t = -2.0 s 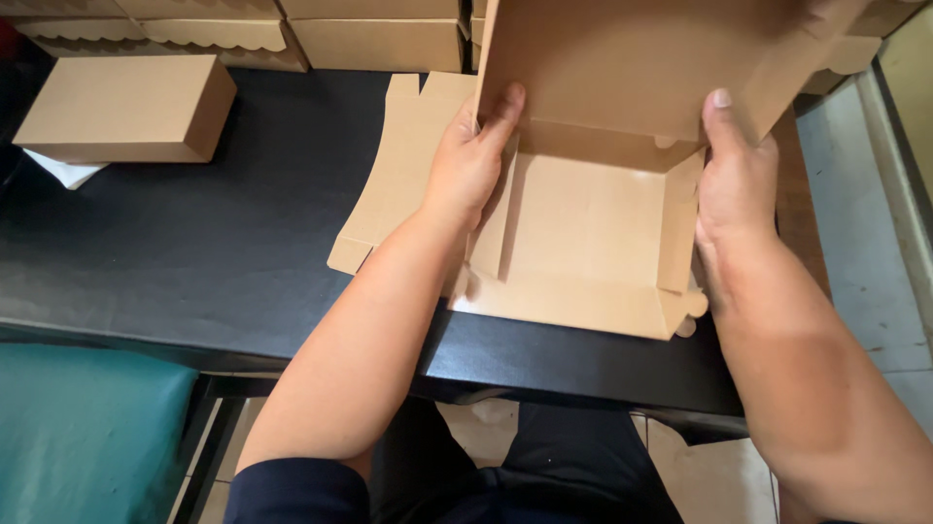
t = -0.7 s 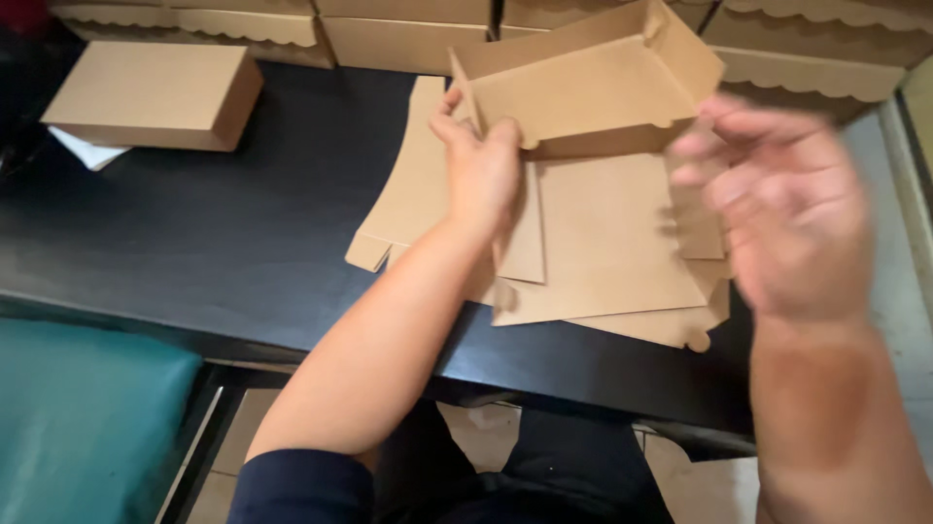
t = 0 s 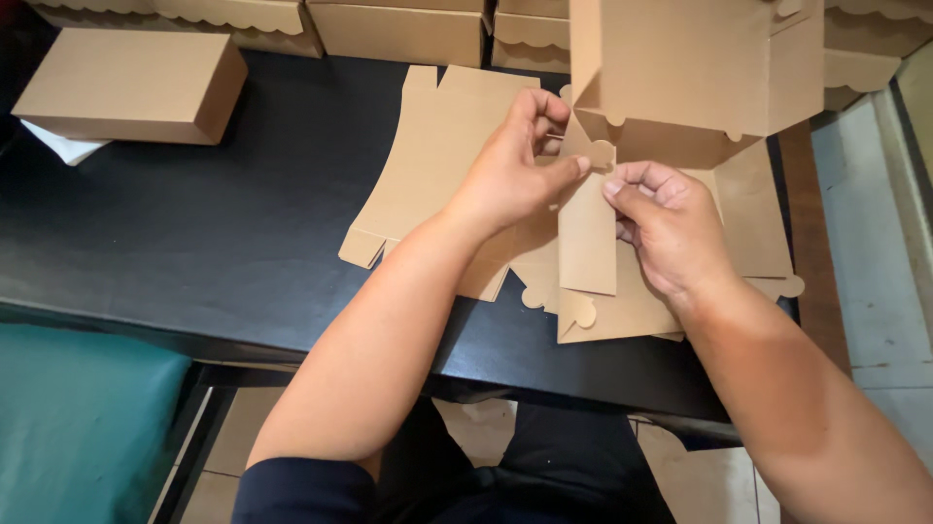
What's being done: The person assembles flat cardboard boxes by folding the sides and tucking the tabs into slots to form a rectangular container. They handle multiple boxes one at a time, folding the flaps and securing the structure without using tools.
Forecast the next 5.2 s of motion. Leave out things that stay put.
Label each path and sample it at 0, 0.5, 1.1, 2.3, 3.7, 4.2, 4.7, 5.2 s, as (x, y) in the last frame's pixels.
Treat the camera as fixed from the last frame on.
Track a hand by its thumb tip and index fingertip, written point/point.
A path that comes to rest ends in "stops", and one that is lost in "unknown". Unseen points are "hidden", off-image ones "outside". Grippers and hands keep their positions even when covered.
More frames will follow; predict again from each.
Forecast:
brown cardboard box with hinged lid: (674, 148) (675, 154) (689, 157) (680, 166) (555, 115) (506, 76) (536, 121) (488, 111)
left hand: (584, 164)/(566, 119) (588, 147)/(586, 121) (589, 190)/(599, 178) (581, 202)/(594, 190) (462, 65)/(499, 81) (433, 33)/(445, 5) (498, 63)/(510, 28) (443, 44)/(482, 7)
right hand: (612, 183)/(609, 179) (614, 185)/(612, 184) (624, 182)/(617, 180) (615, 199)/(606, 193) (573, 338)/(549, 303) (574, 147)/(562, 39) (574, 106)/(557, 58) (533, 81)/(557, 60)

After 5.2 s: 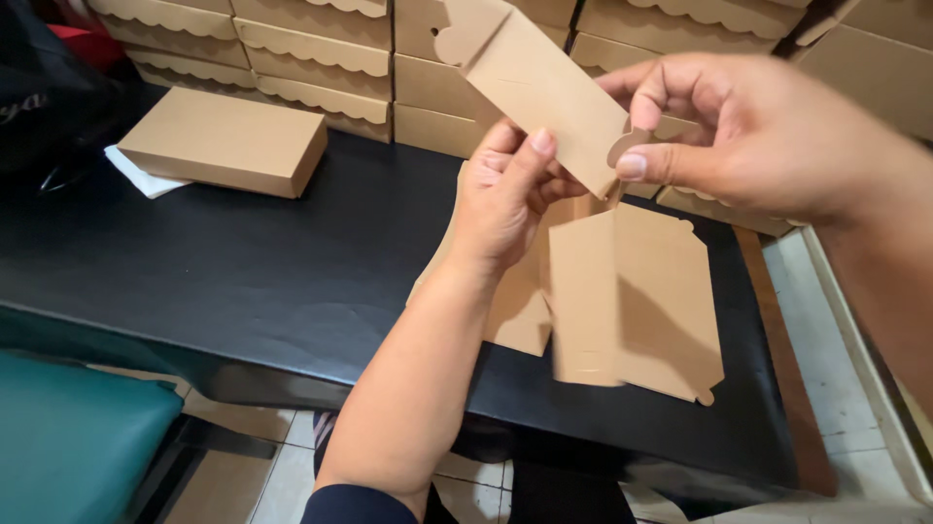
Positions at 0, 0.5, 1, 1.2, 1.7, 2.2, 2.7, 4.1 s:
brown cardboard box with hinged lid: (576, 182) (594, 198) (588, 204) (587, 205) (591, 222) (594, 225) (589, 191) (587, 262)
left hand: (541, 134)/(564, 113) (584, 156)/(584, 129) (588, 162)/(583, 127) (588, 162)/(582, 126) (612, 187)/(620, 162) (616, 184)/(618, 158) (578, 158)/(582, 117) (601, 354)/(601, 334)
right hand: (630, 163)/(643, 152) (650, 118)/(667, 109) (633, 131)/(659, 121) (633, 135)/(656, 127) (628, 137)/(636, 132) (643, 140)/(666, 119) (646, 147)/(624, 80) (680, 331)/(722, 273)

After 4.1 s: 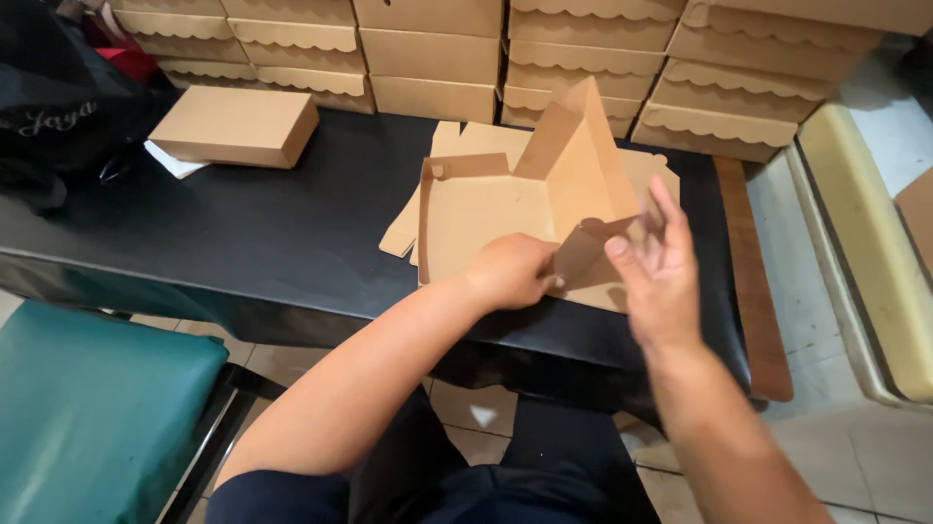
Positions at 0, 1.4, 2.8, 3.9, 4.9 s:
brown cardboard box with hinged lid: (536, 196) (524, 189) (505, 200) stops
left hand: (560, 283)/(561, 265) (577, 207)/(572, 196) (561, 238)/(563, 214) (559, 243)/(558, 235) (560, 238)/(554, 234)
right hand: (612, 245)/(650, 192) (602, 235)/(605, 217) (597, 219)/(604, 222) (593, 218)/(602, 222) (589, 220)/(607, 216)

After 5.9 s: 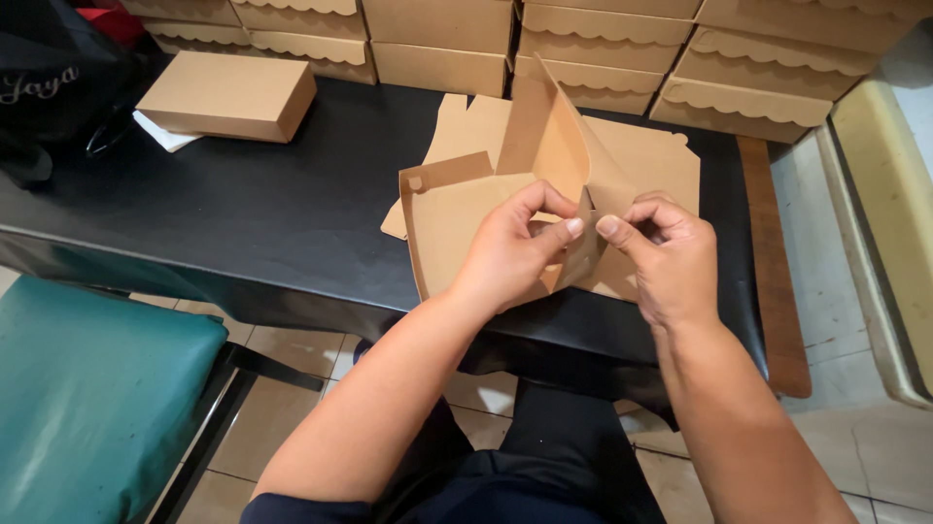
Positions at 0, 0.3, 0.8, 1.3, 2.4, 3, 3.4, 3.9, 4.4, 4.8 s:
brown cardboard box with hinged lid: (528, 182) (525, 178) (520, 179) (497, 177) (541, 169) (533, 170) (501, 144) (433, 190) (437, 189) (431, 196)
left hand: (580, 224)/(571, 221) (579, 223)/(569, 220) (585, 227)/(586, 206) (583, 245)/(578, 217) (417, 218)/(434, 182) (535, 273)/(512, 242) (537, 259)/(541, 235) (486, 225)/(500, 220) (492, 233)/(502, 243) (492, 239)/(500, 232)
right hand: (600, 224)/(617, 227) (622, 211)/(629, 208) (612, 221)/(638, 194) (589, 241)/(605, 225) (633, 258)/(630, 221) (563, 265)/(569, 251) (546, 264)/(572, 203) (523, 273)/(527, 232) (528, 251)/(534, 261) (531, 246)/(541, 258)

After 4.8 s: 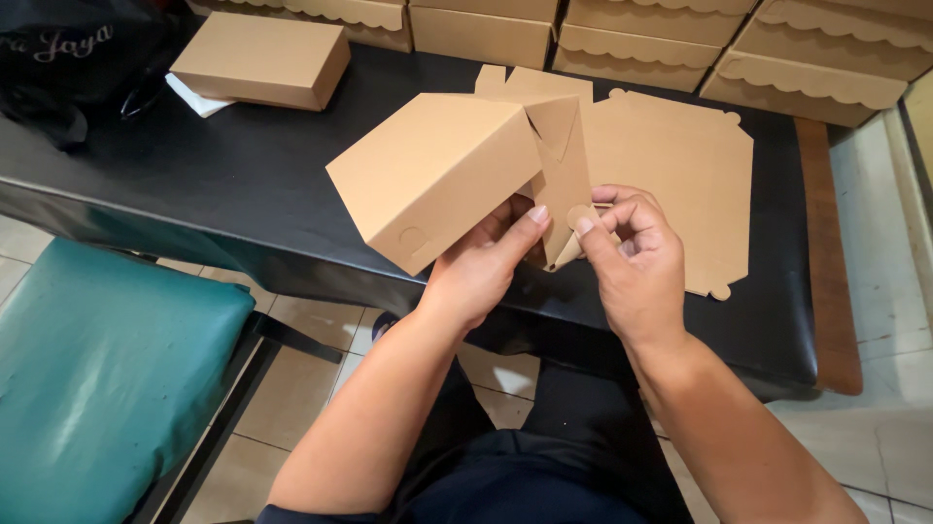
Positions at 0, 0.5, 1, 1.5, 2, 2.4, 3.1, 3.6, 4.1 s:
brown cardboard box with hinged lid: (478, 167) (484, 163) (484, 163) (482, 167) (468, 173) (471, 179) (509, 177) (635, 116) (653, 151)
left hand: (541, 214)/(548, 208) (539, 213)/(549, 222) (550, 228)/(539, 219) (551, 230)/(556, 212) (553, 227)/(558, 217) (568, 235)/(576, 236) (617, 232)/(619, 191) (661, 258)/(658, 211) (575, 153)/(539, 110)
right hand: (581, 224)/(590, 237) (573, 233)/(588, 243) (581, 232)/(587, 232) (576, 238)/(616, 209) (584, 238)/(572, 244) (590, 233)/(569, 244) (588, 260)/(642, 152) (686, 155)/(706, 122) (814, 115)/(767, 105)

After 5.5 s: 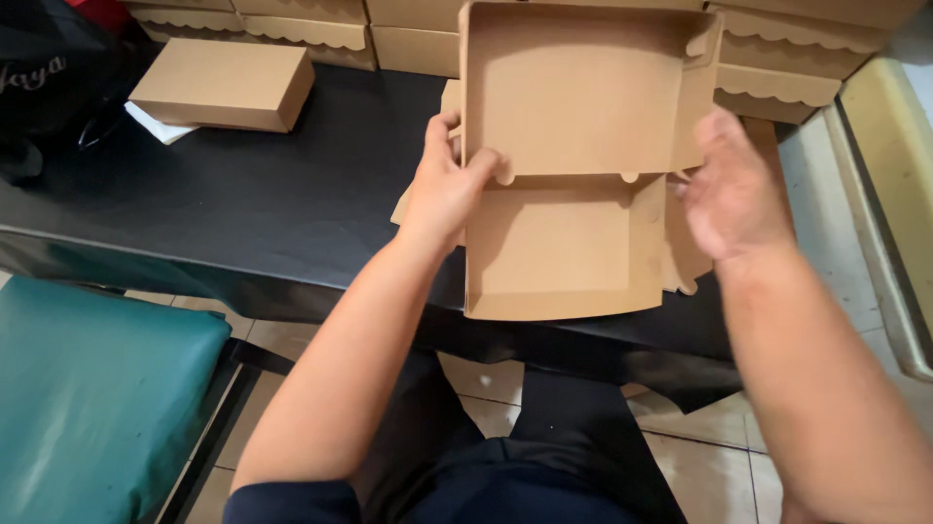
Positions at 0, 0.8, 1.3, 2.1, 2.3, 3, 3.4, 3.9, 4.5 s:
brown cardboard box with hinged lid: (580, 175) (594, 197) (584, 230) (575, 224) (578, 218) (583, 220) (582, 211) (568, 192) (555, 178)
left hand: (497, 151)/(472, 110) (470, 174)/(495, 125) (457, 226)/(491, 196) (489, 250)/(468, 229) (492, 232)/(462, 220) (490, 214)/(482, 227) (483, 200)/(471, 207) (520, 202)/(495, 201) (610, 268)/(576, 222)
right hand: (705, 122)/(686, 101) (695, 196)/(704, 157) (684, 267)/(687, 203) (656, 275)/(657, 216) (657, 271)/(665, 208) (656, 254)/(665, 199) (652, 258)/(666, 207) (632, 245)/(654, 195) (612, 235)/(633, 189)

